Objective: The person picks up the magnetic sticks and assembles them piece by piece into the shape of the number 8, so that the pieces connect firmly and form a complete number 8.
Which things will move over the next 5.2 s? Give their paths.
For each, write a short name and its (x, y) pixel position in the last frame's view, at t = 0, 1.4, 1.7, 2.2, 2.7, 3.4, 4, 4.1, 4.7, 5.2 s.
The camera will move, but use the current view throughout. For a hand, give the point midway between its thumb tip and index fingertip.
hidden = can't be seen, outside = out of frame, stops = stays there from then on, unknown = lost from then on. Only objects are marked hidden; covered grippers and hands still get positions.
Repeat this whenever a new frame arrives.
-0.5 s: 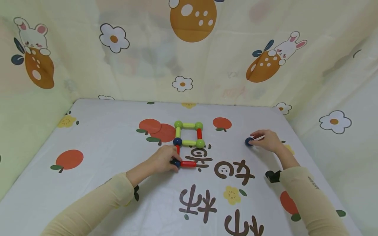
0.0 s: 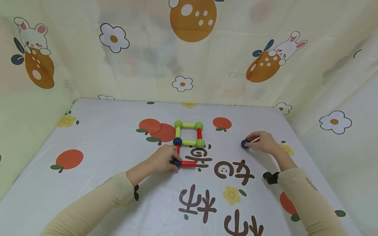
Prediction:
dark blue magnetic ball: (245, 144) (213, 157) (209, 159) (202, 162) stops
left hand: (187, 164) (187, 164) (187, 164) (187, 164) (187, 164) (187, 163) (178, 159) (174, 158) (162, 163) (161, 166)
right hand: (250, 141) (220, 155) (216, 157) (210, 160) stops

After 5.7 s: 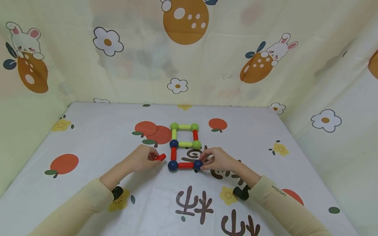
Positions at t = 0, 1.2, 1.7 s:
red magnetic stick: (159, 159) (190, 153) (194, 154)
left hand: (167, 160) (195, 153) (200, 153)

